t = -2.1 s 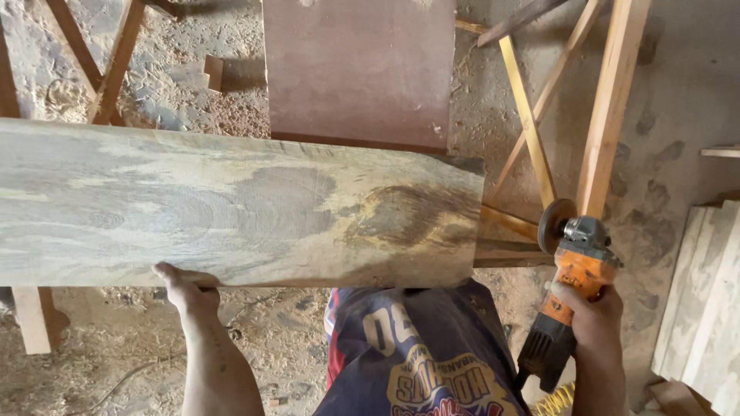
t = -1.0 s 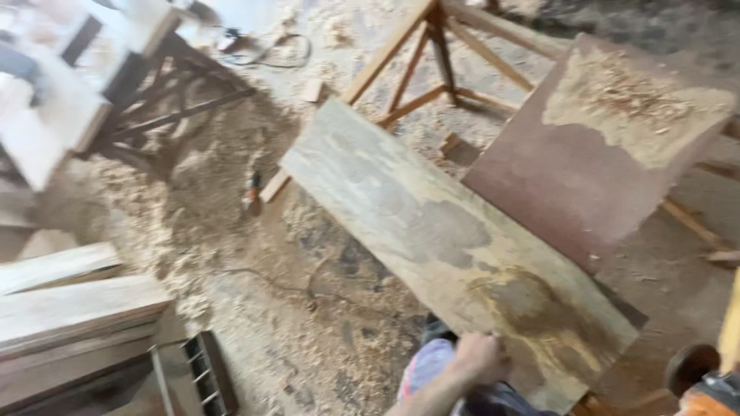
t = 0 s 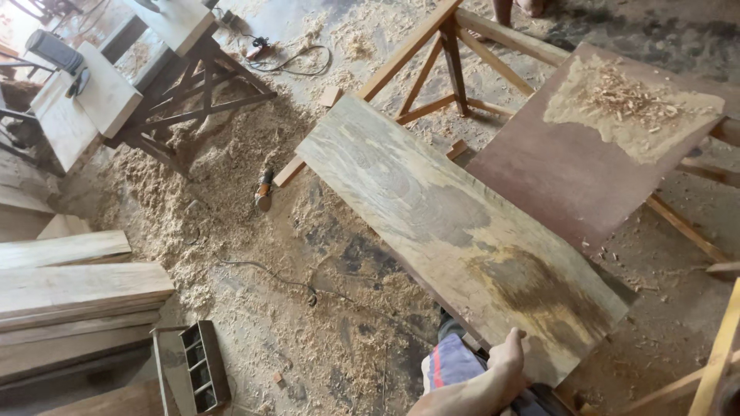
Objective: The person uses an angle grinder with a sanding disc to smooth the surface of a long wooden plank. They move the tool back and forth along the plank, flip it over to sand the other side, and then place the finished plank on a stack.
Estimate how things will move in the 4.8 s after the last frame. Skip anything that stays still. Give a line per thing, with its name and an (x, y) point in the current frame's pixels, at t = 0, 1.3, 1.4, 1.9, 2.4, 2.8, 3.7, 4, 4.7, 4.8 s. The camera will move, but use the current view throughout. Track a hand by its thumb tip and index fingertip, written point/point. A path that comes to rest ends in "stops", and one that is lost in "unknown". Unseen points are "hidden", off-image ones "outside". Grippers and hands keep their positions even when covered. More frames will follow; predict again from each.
long wooden plank: (453, 229) (506, 223) (513, 225) (513, 229) (482, 206) (471, 221) (496, 207) (495, 209) (507, 215) (510, 218)
orange angle grinder with sanding disc: hidden outside outside outside outside (605, 409) (629, 388) (664, 342) (649, 360) (636, 383)
left hand: (524, 332)/(517, 349) (596, 291)/(587, 259) (596, 292)/(585, 259) (597, 294)/(590, 262) (592, 290)/(582, 259) (599, 300)/(585, 268) (605, 293)/(592, 262) stops
right hand: (618, 393)/(627, 383) outside/(591, 413) outside/(578, 412) outside (584, 411)/(579, 406) (562, 352)/(559, 347) (618, 385)/(614, 369) (649, 340)/(640, 331) (638, 356)/(636, 342) (629, 370)/(629, 354)

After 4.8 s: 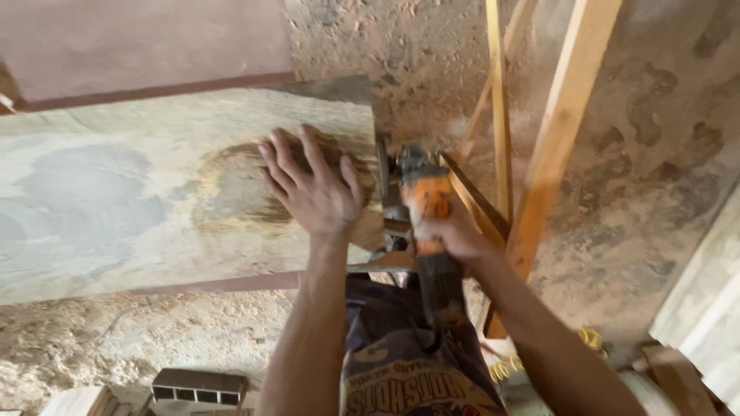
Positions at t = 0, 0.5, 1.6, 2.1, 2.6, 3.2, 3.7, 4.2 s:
long wooden plank: (127, 199) (158, 197) (107, 203) (103, 211) (42, 238) outside outside outside
orange angle grinder with sanding disc: (428, 225) (428, 290) (425, 193) (429, 150) (412, 348) (213, 333) (290, 340) (218, 331)
left hand: (341, 155)/(296, 125) (336, 150)/(294, 121) (334, 155)/(298, 126) (334, 153)/(294, 124) (329, 174)/(306, 136) (39, 235)/outside (44, 239)/outside (45, 247)/outside
right hand: (415, 221)/(409, 192) (419, 290)/(411, 276) (414, 198)/(408, 181) (424, 179)/(408, 129) (385, 373)/(403, 319) (199, 360)/(215, 330) (265, 345)/(276, 324) (205, 352)/(211, 334)

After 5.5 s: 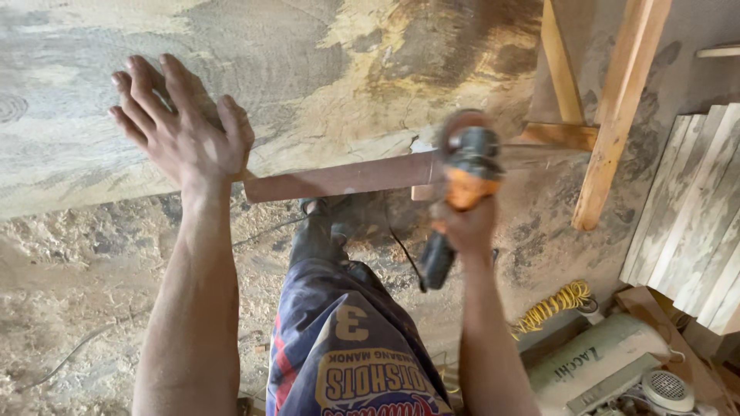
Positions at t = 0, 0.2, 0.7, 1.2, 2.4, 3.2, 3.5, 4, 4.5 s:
long wooden plank: (237, 69) (233, 67) (237, 70) (243, 64) (208, 74) (208, 74) (208, 74) (208, 74) (214, 70)
orange angle grinder with sanding disc: (465, 191) (360, 188) (470, 174) (534, 170) (494, 340) (345, 361) (303, 358) (298, 244) (230, 341)
left hand: (214, 94)/(158, 56) (211, 92)/(158, 53) (208, 93)/(155, 54) (212, 94)/(157, 55) (210, 341)/(201, 334) (58, 287)/(59, 280) (59, 279)/(65, 273) (37, 280)/(46, 273) outside
right hand: (430, 203)/(440, 185) (367, 216)/(389, 188) (441, 185)/(454, 160) (503, 177)/(519, 163) (473, 350)/(483, 334) (323, 370)/(343, 343) (275, 367)/(300, 331) (277, 266)/(289, 218) (210, 357)/(229, 319)

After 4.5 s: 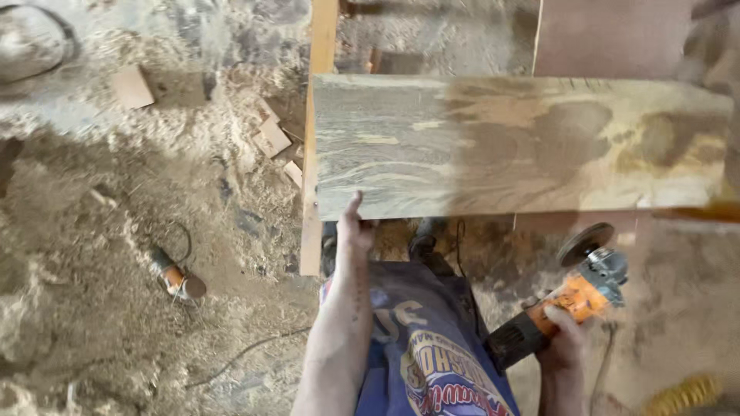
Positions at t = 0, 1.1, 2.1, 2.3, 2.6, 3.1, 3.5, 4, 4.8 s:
long wooden plank: (520, 147) (495, 168) (489, 181) (454, 170) (423, 173) (418, 158) (421, 174) (419, 158) (428, 159)
orange angle grinder with sanding disc: (563, 306) outside outside (318, 404) (237, 407) outside outside (50, 367) (115, 122)
left hand: (360, 198)/(362, 195) (333, 216)/(344, 218) (305, 118)/(304, 106) (329, 106)/(316, 88) (314, 102)/(304, 106) (306, 174)/(307, 183) (301, 179)/(299, 192) (229, 173)/(241, 168) (308, 229)/(334, 241)
right hand: (551, 315)/(552, 294) outside (374, 411)/(389, 399) (296, 399)/(326, 388) (208, 393)/(251, 394) (33, 413)/outside outside (40, 359)/(83, 364) (118, 116)/(141, 123)

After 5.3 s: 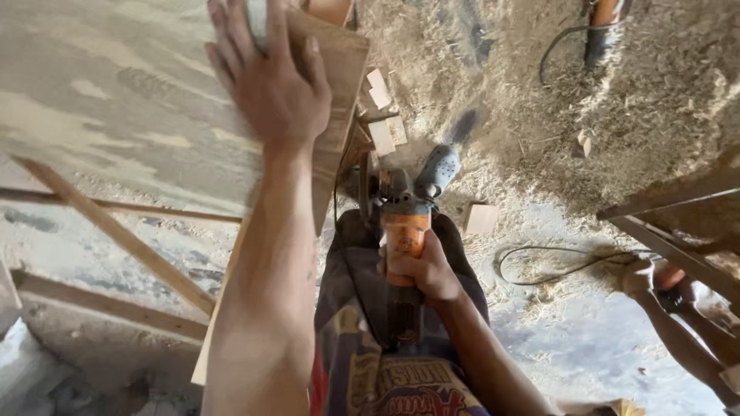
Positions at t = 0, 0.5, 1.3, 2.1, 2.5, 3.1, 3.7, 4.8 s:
long wooden plank: (127, 87) (118, 82) (155, 104) (133, 68) (105, 68) (128, 72) (116, 70) (119, 70)
orange angle grinder with sanding disc: (402, 248) (349, 288) (350, 268) (378, 191) (391, 145) (389, 165) (392, 150) (391, 160)
left hand: (311, 36)/outside (304, 37)/outside (302, 47)/(250, 10) (305, 40)/outside (303, 42)/outside (304, 40)/outside (304, 44)/outside (306, 46)/(272, 1)
right hand: (396, 264)/(393, 241) (338, 302)/(338, 280) (337, 271)/(338, 256) (364, 197)/(366, 172) (379, 149)/(382, 126) (374, 170)/(379, 139) (381, 151)/(381, 138) (376, 172)/(378, 151)

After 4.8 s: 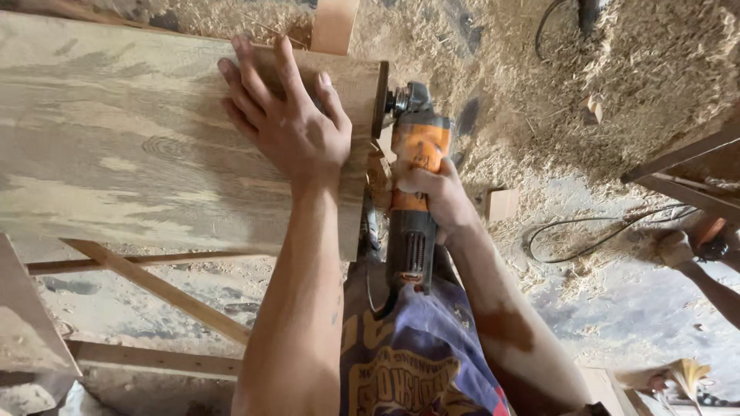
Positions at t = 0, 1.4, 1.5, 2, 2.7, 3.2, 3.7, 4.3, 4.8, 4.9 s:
long wooden plank: (145, 136) (220, 171) (218, 170) (205, 147) (184, 139) (182, 138) (214, 145) (219, 160) (193, 143) (187, 142)
orange angle grinder with sanding disc: (417, 173) (384, 314) (387, 299) (391, 297) (405, 233) (420, 149) (398, 257) (390, 297) (404, 217) (409, 197)
left hand: (317, 78)/(279, 42) (292, 78)/(250, 53) (296, 73)/(253, 45) (309, 70)/(273, 38) (311, 77)/(278, 41) (315, 81)/(279, 44) (307, 79)/(277, 42) (300, 74)/(261, 42) (312, 77)/(277, 41) (313, 78)/(278, 42)
right hand: (405, 189)/(402, 167) (373, 323)/(369, 306) (377, 301)/(373, 284) (380, 302)/(376, 289) (397, 231)/(389, 231) (409, 155)/(402, 142) (390, 265)/(384, 241) (377, 306)/(376, 296) (393, 216)/(390, 201) (396, 198)/(394, 185)

